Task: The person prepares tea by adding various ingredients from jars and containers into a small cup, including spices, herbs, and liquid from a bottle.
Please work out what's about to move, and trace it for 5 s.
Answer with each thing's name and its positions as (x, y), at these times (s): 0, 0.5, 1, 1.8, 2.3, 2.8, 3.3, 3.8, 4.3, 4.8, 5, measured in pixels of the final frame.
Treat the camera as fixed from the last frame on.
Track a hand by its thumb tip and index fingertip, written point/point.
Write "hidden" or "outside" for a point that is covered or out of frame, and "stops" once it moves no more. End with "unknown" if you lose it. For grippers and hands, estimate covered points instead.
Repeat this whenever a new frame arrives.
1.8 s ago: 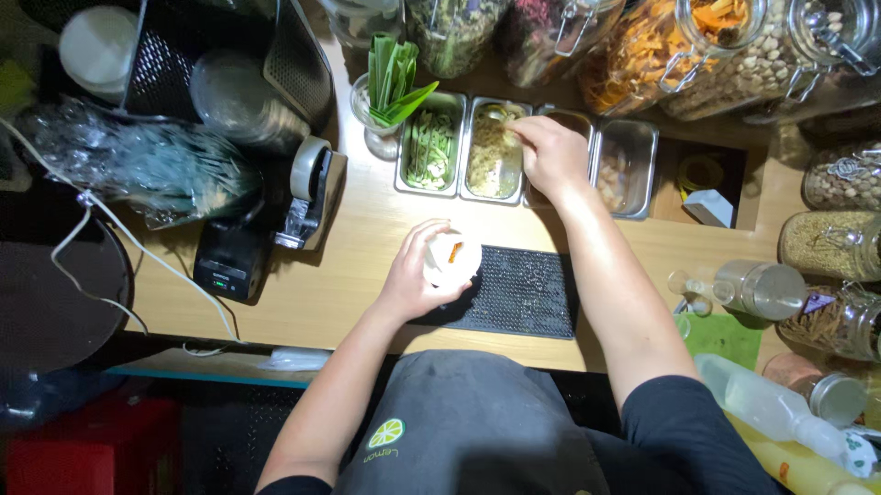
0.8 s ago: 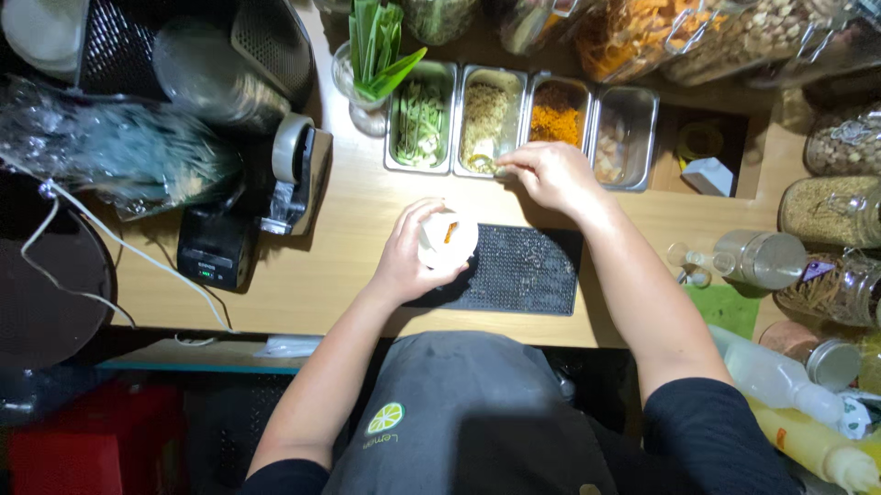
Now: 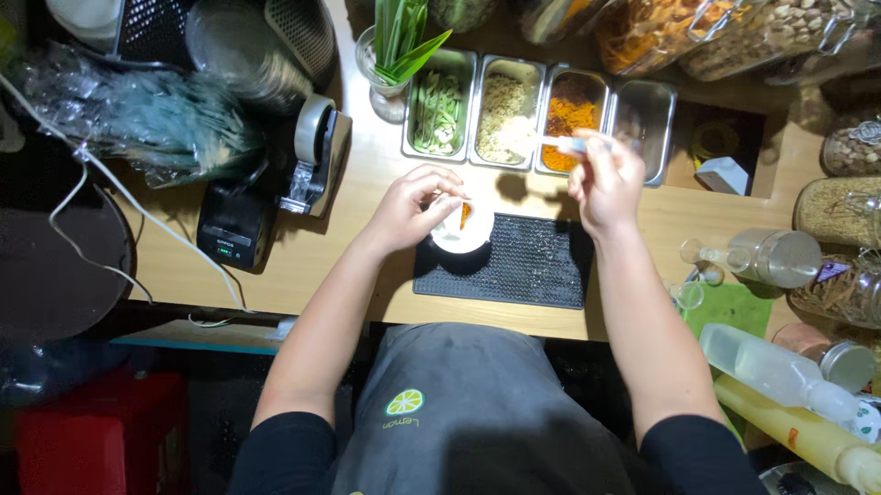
small metal spoon: (540, 139) (490, 230) (516, 202) (496, 141) (505, 145) (523, 159) (480, 219) (499, 144) (493, 145) stops
metal tongs: hidden hidden hidden hidden hidden hidden hidden hidden (412, 84) (434, 79) (444, 90)
left hand: (455, 204)/(456, 199) (451, 200)/(453, 195) (437, 199)/(445, 188) (448, 239)/(433, 195) (455, 244)/(437, 195) (462, 239)/(438, 193) (463, 240)/(439, 195) (435, 258)/(413, 220) (369, 392)/(369, 379) (364, 346)/(370, 336) (427, 275)/(403, 216)
right hand: (592, 143)/(576, 136) (520, 241)/(509, 232) (563, 213)/(547, 205) (500, 120)/(497, 123) (523, 129)/(513, 129) (578, 162)/(563, 157) (517, 242)/(502, 235) (515, 167)/(513, 147) (427, 119)/(424, 122) (438, 91)/(437, 72) (459, 102)/(463, 91)

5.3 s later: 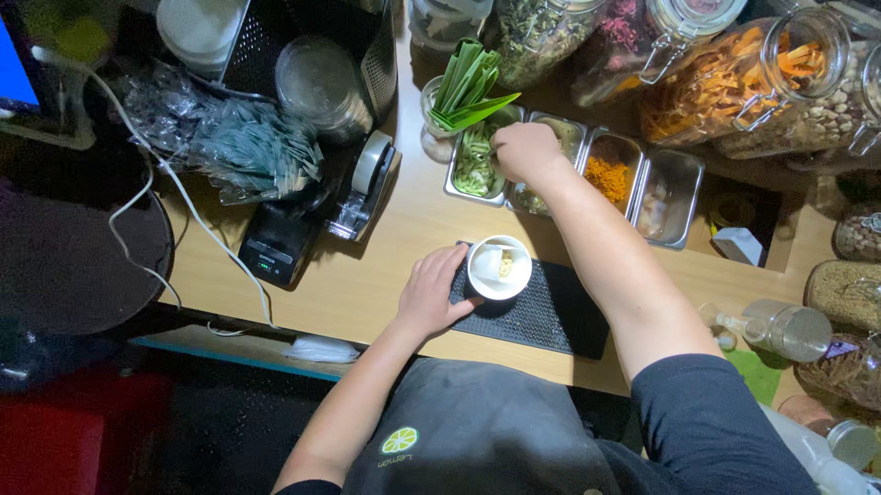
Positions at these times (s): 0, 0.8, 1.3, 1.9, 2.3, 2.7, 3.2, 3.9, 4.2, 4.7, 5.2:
white paper cup: (498, 268) (492, 264) (489, 263) (483, 269) (471, 266) (481, 285) (484, 277) (489, 283) (489, 282) (478, 286) (473, 296)
metal tongs: (491, 148) (563, 257) (550, 274) (501, 181) (499, 193) stops
left hand: (477, 300)/(463, 244) (476, 297)/(462, 245) (474, 297)/(462, 245) (469, 296)/(459, 248) (460, 295)/(449, 250) (446, 296)/(458, 265) (425, 108)/(444, 103) (434, 106)/(433, 106) (443, 104)/(447, 96) (468, 329)/(473, 265) (474, 321)/(481, 274)
right hand: (501, 166)/(503, 153) (583, 267)/(583, 251) (566, 289)/(567, 275) (522, 195)/(516, 180) (516, 280)/(509, 234) (490, 313)/(506, 261) (504, 309)/(521, 269) (522, 316)/(525, 292) (522, 313)/(525, 292) (511, 323)/(516, 296) outside

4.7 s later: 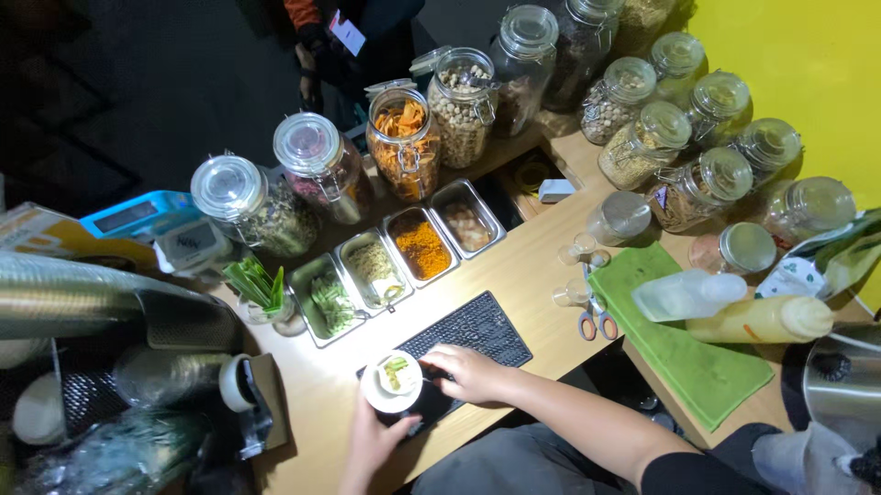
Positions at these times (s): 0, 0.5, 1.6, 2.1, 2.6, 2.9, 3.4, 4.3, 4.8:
round glass jar lid: (725, 175) (725, 175) (725, 175) (725, 175) (697, 190) (766, 201) (754, 207) stops
left hand: (418, 417)/(381, 368) (416, 407)/(389, 370) (420, 396)/(391, 370) (422, 395)/(391, 371) (427, 389)/(396, 366) stops
right hand: (436, 384)/(422, 363) outside outside (843, 398)/(817, 381) (689, 209)/(697, 169) (780, 209)/(798, 173) (672, 199)/(680, 187) (690, 197)/(692, 193) (691, 187)/(695, 182)

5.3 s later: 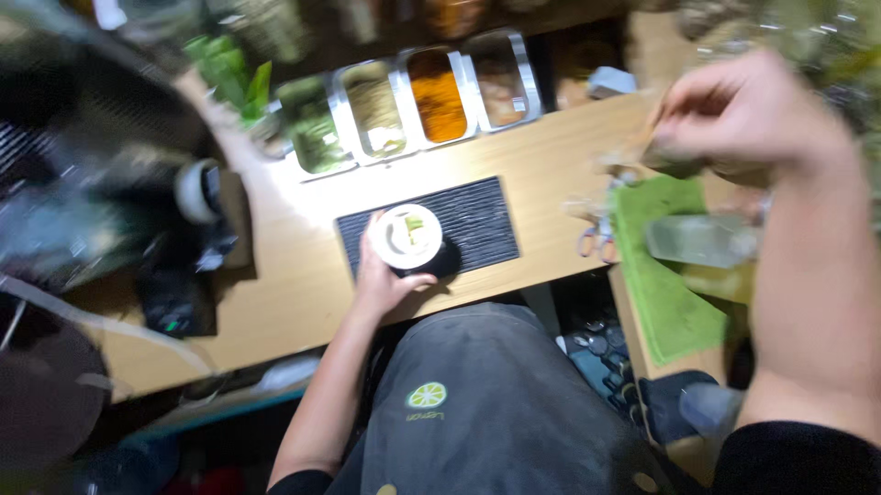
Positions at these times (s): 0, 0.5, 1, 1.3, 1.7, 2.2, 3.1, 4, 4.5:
white paper cup: (406, 237) (367, 257) (368, 260) (370, 265) (371, 272) (380, 272) (432, 246) stops
cinnamon stick: (651, 127) (430, 206) (423, 222) (417, 218) (419, 223) (410, 229) (421, 236) stops
left hand: (435, 282)/(378, 217) (405, 263)/(406, 247) (404, 260)/(402, 249) (404, 259)/(402, 248) (403, 260)/(401, 253) (399, 265)/(396, 255) (390, 246)/(384, 229) stops
right hand: (669, 138)/(662, 131) (428, 224)/(429, 223) (413, 241)/(415, 227) (407, 238)/(412, 225) (406, 247)/(416, 237) (419, 246)/(408, 239) (826, 40)/(842, 78) outside outside

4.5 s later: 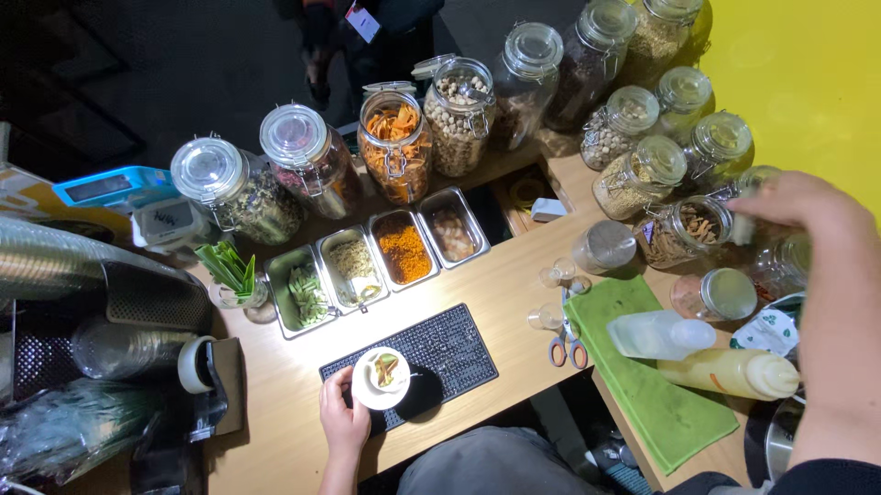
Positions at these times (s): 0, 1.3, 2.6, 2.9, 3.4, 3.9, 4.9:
white paper cup: (381, 378) (324, 425) (324, 425) (324, 425) hidden hidden hidden
round glass jar lid: (745, 214) (646, 275) hidden hidden hidden hidden hidden
left hand: (360, 385)/(350, 371) (335, 396)/(335, 391) outside outside outside outside outside
right hand: (729, 210)/(770, 220) outside outside unknown

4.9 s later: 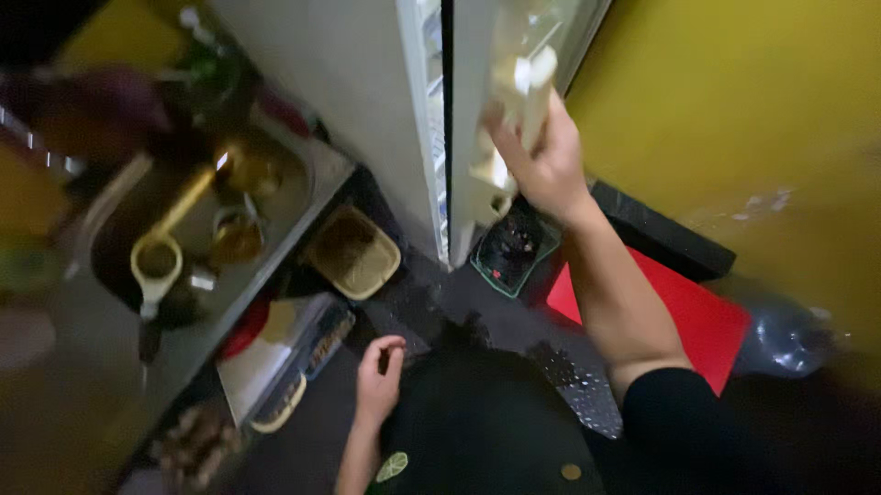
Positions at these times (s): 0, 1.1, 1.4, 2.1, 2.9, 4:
glass fridge door: (520, 96) (660, 139) (660, 139) (464, 178) hidden hidden
steel food pan: hidden (422, 69) (419, 92) (462, 381) (479, 351) outside
steel food pan: hidden (398, 123) (388, 149) (401, 370) (421, 350) outside
left hand: (395, 350)/(396, 342) (369, 356)/(371, 349) (392, 343)/(396, 340) (464, 287)/(480, 287) (442, 298)/(447, 296) outside
right hand: (505, 129)/(515, 97) (415, 110)/(418, 91) (425, 138)/(428, 135) (418, 393)/(425, 403) (437, 373)/(445, 382) outside

